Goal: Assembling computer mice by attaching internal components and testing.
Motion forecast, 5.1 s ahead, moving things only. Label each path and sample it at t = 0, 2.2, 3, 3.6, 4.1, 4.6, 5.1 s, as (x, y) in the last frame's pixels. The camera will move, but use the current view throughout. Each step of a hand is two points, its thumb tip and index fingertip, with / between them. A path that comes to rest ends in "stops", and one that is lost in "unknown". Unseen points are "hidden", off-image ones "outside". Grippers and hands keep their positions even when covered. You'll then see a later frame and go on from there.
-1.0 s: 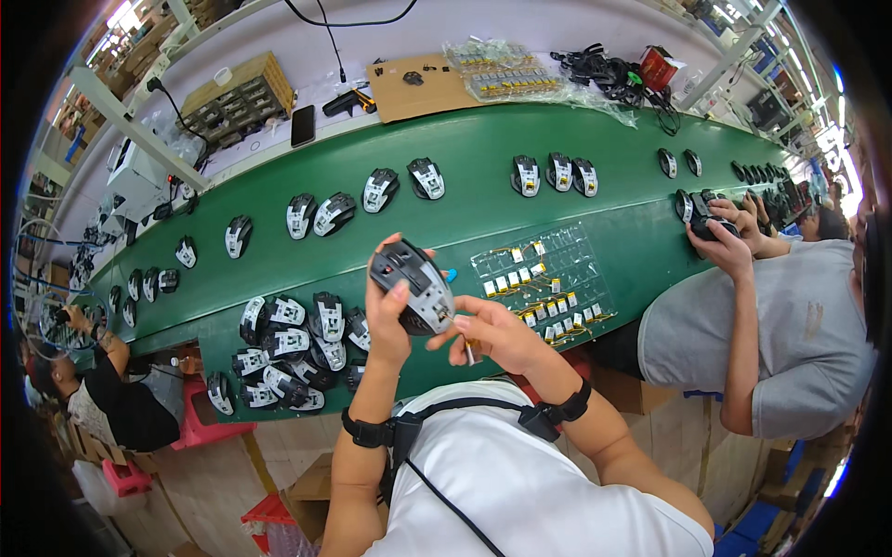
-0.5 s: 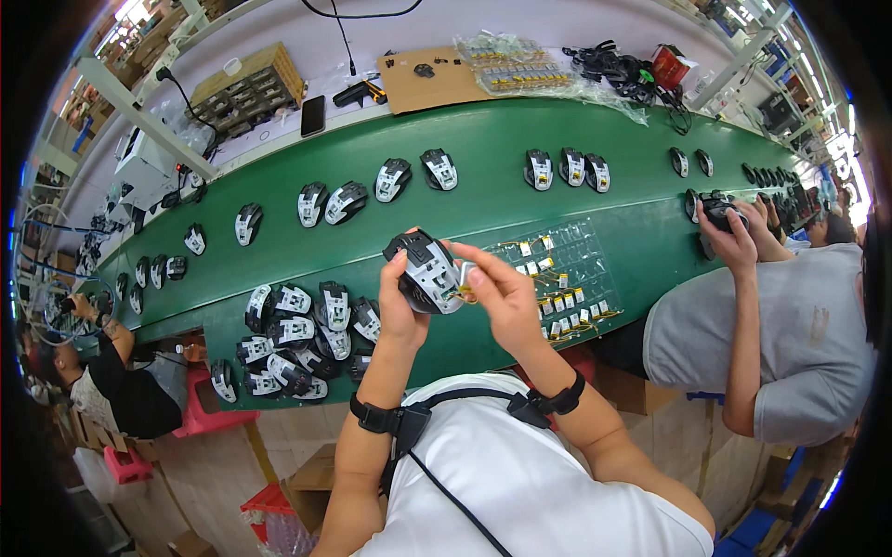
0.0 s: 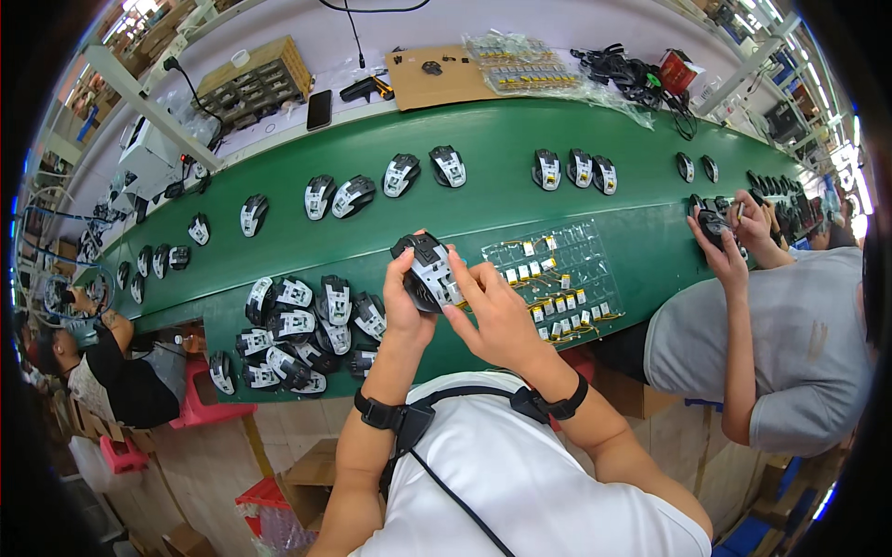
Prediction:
black and grey computer mouse: (429, 272) (418, 259) (417, 260) (437, 254) (532, 182) (534, 173) (534, 173)
black and grey computer mouse: (447, 166) (447, 166) (447, 166) (447, 166) (447, 166) (400, 238) (376, 312)
small silver battery with yellow tape and wires: (459, 294) (450, 270) (437, 271) (461, 274) (506, 221) (542, 178) (542, 178)
small silver battery with yellow tape and wires: (528, 248) (528, 248) (528, 248) (528, 248) (528, 248) (528, 248) (486, 275)
left hand: (404, 251)/(426, 233) (409, 245)/(413, 220) (390, 233)/(418, 233) (431, 244)/(438, 237) (335, 291)/(352, 284) (380, 278)/(389, 275) (370, 298)/(397, 296)
right hand: (452, 305)/(453, 256) (459, 284)/(460, 277) (456, 293)/(434, 273) (438, 274)/(447, 238) (492, 173)/(506, 144) (413, 261)/(416, 229) (496, 255)/(497, 246)

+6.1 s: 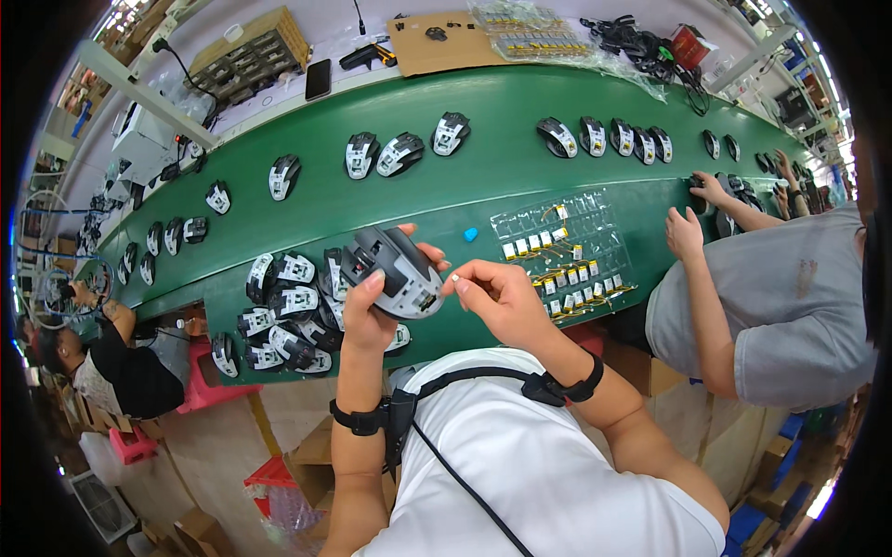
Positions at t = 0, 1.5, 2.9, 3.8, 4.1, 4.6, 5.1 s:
black and grey computer mouse: (394, 273) (421, 270) (442, 253) (411, 246) (406, 248) (413, 252) (419, 255)
small silver battery with yellow tape and wires: hidden hidden (473, 314) (453, 269) (437, 265) (427, 274) (428, 278)
left hand: (378, 275)/(410, 228) (377, 226)/(434, 224) (389, 250)/(417, 204) (370, 221)/(420, 204) (366, 225)/(418, 213) (380, 222)/(432, 219) (391, 218)/(441, 219)
right hand: (459, 281)/(447, 287) (460, 298)/(456, 287) (443, 287)/(423, 286) (462, 257)/(455, 243) (437, 273)/(438, 249) (445, 290)/(438, 270) (447, 289)/(444, 274)

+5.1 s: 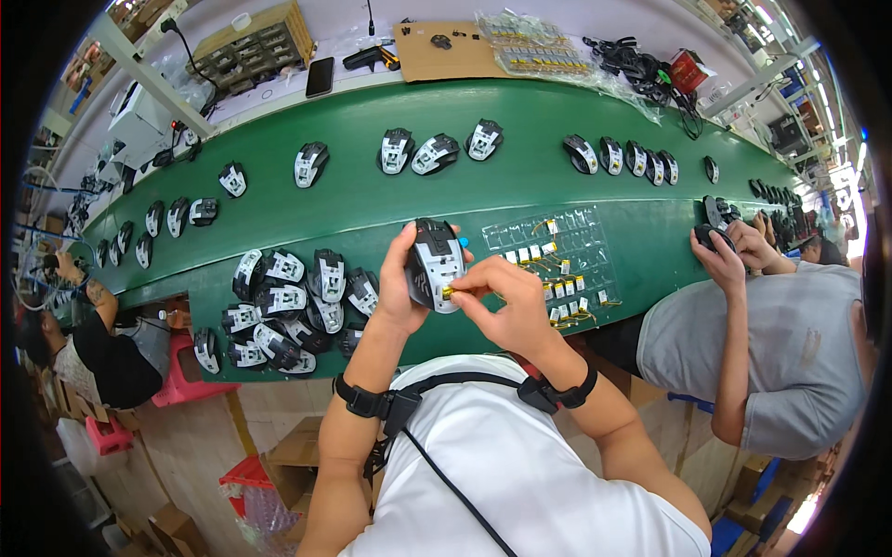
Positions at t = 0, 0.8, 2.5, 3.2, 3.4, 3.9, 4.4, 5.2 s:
black and grey computer mouse: (435, 265) (420, 247) (530, 162) (537, 166) stops
black and grey computer mouse: (485, 139) (485, 139) (485, 139) (439, 252) (410, 262) (397, 280) (408, 281) (409, 269)
small silver battery with yellow tape and wires: (446, 288) (447, 258) hidden (546, 172) stops
small silver battery with yellow tape and wires: hidden hidden (499, 304) (499, 304) (499, 304) (471, 285) (482, 296) hidden
left hand: (406, 224)/(454, 228) (380, 224)/(419, 206) (372, 264)/(383, 261) (438, 251)/(449, 255) (406, 254)/(429, 250) (396, 263)/(417, 256) (413, 293)/(442, 238) (370, 227)/(429, 206)
right hand: (458, 299)/(458, 284) (453, 276)/(461, 266) (522, 172)/(546, 154) (452, 279)/(446, 246) (484, 283)/(484, 275) (478, 286)/(480, 285) (473, 281)/(475, 277) (463, 301)/(465, 297)

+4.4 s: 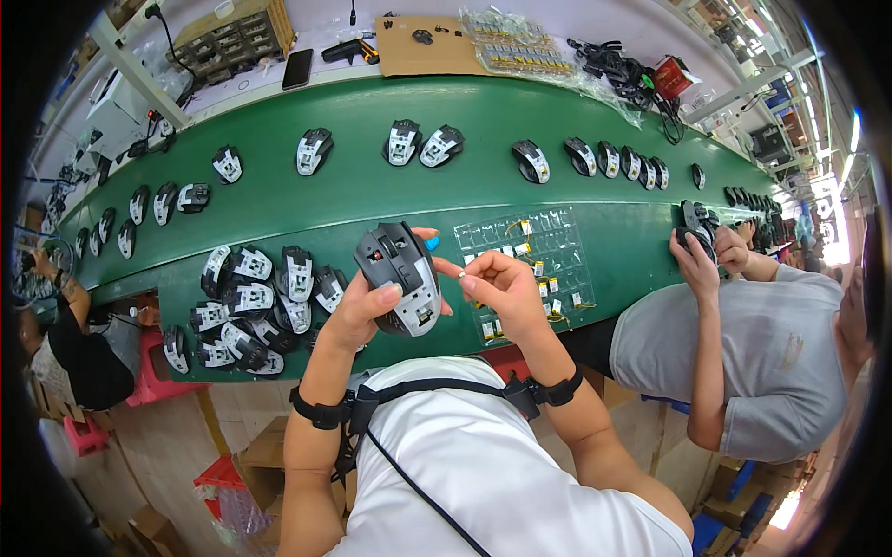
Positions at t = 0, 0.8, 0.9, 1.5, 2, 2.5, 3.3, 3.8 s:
black and grey computer mouse: (400, 278) (401, 261) (399, 263) (395, 260) (390, 260) (390, 266) (371, 270) (358, 299)
small silver battery with yellow tape and wires: (475, 297) hidden hidden hidden hidden (440, 295) (436, 317) (416, 345)
left hand: (401, 292)/(432, 232) (353, 214)/(421, 194) (355, 217)/(419, 199) (360, 216)/(412, 217) (354, 218)/(401, 223) (357, 227)/(399, 228) (324, 254)/(379, 205) (333, 321)/(370, 220)
right hand: (463, 280)/(466, 275) (458, 302)/(462, 298) (450, 297)/(453, 293) (442, 294)/(452, 292) (433, 282)/(435, 282) (436, 295)/(434, 293) (429, 298)/(424, 278) (411, 326)/(392, 302)

